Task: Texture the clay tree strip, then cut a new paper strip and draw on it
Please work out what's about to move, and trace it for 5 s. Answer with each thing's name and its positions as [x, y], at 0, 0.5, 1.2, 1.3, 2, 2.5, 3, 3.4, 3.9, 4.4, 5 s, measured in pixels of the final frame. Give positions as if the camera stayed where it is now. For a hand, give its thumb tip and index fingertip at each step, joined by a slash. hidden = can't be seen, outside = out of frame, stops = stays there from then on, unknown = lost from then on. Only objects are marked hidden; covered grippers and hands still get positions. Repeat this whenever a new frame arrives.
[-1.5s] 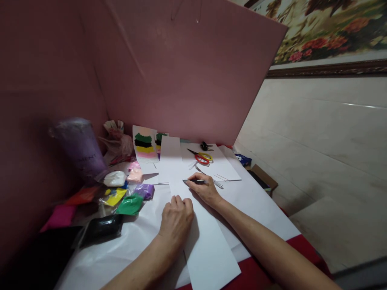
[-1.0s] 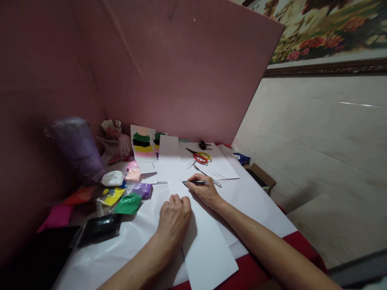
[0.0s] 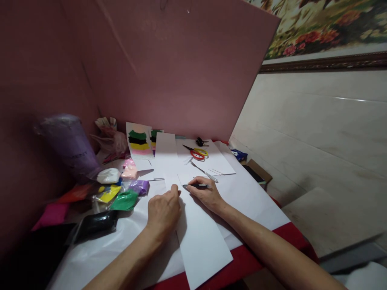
black pen: [197, 187] [199, 191] [202, 194] [202, 195] [205, 199] [206, 202] [207, 206] [210, 211] [213, 215] [218, 219] [221, 226]
right hand: [189, 186]/[189, 189] [191, 190]/[191, 193] [193, 194]/[194, 197] [194, 195]/[194, 197] [195, 200]/[196, 203] [196, 203]/[197, 206] [197, 207]/[198, 210] [197, 211]/[200, 215] [202, 216]/[204, 221] [206, 221]/[208, 225] [207, 228]/[210, 233]

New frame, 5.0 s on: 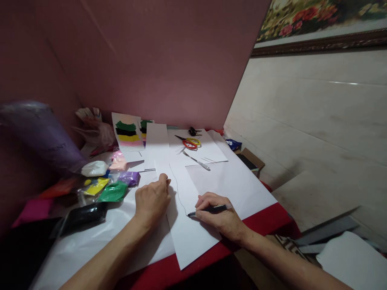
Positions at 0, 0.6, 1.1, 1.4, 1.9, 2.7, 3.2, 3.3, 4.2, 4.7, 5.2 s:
black pen: [209, 210] [213, 217] [218, 223] [221, 227] [225, 234] [229, 238] [215, 197] [206, 184] [186, 172] stops
right hand: [196, 213]/[199, 217] [199, 221]/[202, 225] [205, 227]/[209, 232] [207, 231]/[211, 236] [211, 238]/[216, 243] [216, 243]/[221, 249] [201, 196]/[203, 200] [194, 183]/[195, 186] [178, 171]/[179, 175] stops

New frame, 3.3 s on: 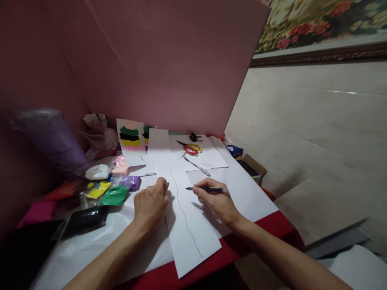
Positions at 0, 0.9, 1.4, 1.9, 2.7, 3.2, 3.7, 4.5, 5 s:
black pen: [206, 189] [187, 177] stops
right hand: [193, 188]/[195, 192] [178, 176]/[179, 180] stops

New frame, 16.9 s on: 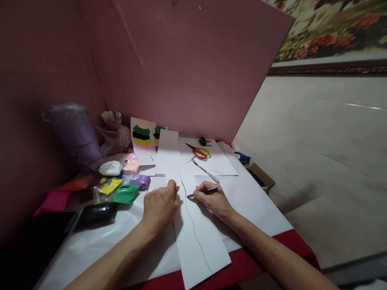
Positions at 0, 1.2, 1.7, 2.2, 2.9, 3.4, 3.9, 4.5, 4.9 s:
right hand: [196, 194]/[198, 197] [197, 195]/[199, 198] [197, 196]/[200, 199] [198, 198]/[201, 201] [198, 198]/[201, 201] [198, 200]/[201, 203] [197, 199]/[201, 202] [197, 200]/[202, 204] [198, 202]/[203, 205]

